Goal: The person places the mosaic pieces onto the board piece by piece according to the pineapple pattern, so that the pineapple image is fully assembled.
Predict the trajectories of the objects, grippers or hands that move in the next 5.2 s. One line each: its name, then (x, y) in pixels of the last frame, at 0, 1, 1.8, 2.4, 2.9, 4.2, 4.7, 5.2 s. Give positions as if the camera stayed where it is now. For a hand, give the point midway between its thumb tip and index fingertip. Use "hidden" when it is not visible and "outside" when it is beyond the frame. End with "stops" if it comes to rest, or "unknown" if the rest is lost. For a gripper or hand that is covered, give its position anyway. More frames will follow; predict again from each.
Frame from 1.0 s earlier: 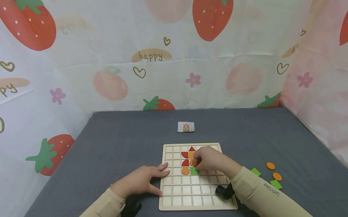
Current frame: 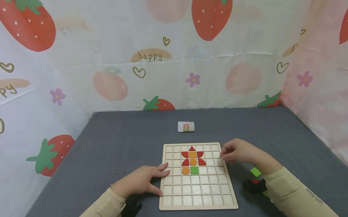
orange round tile: (271, 165) (271, 165) (271, 166) (267, 166) (257, 159) (209, 165) (204, 168) (203, 170)
right hand: (216, 155) (250, 157) (261, 161) (259, 163) (249, 156) (205, 159) (202, 161) (200, 164)

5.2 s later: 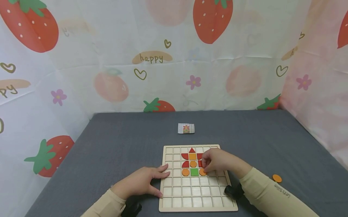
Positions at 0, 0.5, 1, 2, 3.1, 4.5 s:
green square tile: (255, 174) (255, 174) (255, 174) (255, 174) (257, 175) (196, 171)
right hand: (200, 165) (201, 165) (215, 158) (244, 166) (249, 170) (195, 165)

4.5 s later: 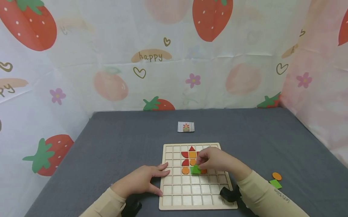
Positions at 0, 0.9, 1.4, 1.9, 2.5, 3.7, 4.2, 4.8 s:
green square tile: (196, 169) (186, 179) stops
right hand: (195, 163) (185, 171) (185, 172) (186, 169) (210, 158) (262, 164) (269, 171) (266, 172)

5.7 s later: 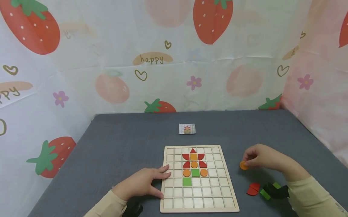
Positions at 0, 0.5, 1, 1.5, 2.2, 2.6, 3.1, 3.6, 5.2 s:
orange round tile: (244, 165) (217, 171) (203, 177) (199, 181) stops
right hand: (237, 161) (213, 166) (198, 171) (196, 173) (194, 175) (195, 175) (207, 166) (236, 167) (264, 178)

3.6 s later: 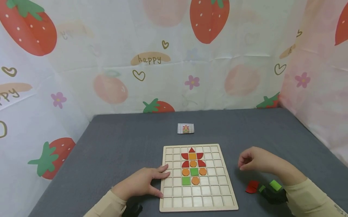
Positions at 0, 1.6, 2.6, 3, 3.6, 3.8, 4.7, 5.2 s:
green square tile: (276, 185) (271, 180) (225, 171) (211, 178) (204, 179) stops
right hand: (234, 165) (261, 176) (220, 165) (207, 170) (201, 171) (201, 172) (204, 170) (223, 167)

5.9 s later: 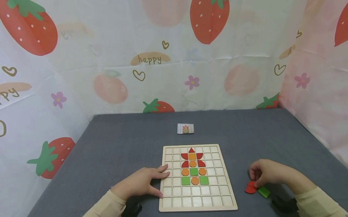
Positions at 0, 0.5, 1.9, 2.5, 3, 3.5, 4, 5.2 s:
red quarter-circle tile: (252, 184) (251, 184) (205, 182) (191, 185) (187, 190) stops
right hand: (246, 178) (246, 178) (201, 175) (187, 177) (185, 181) stops

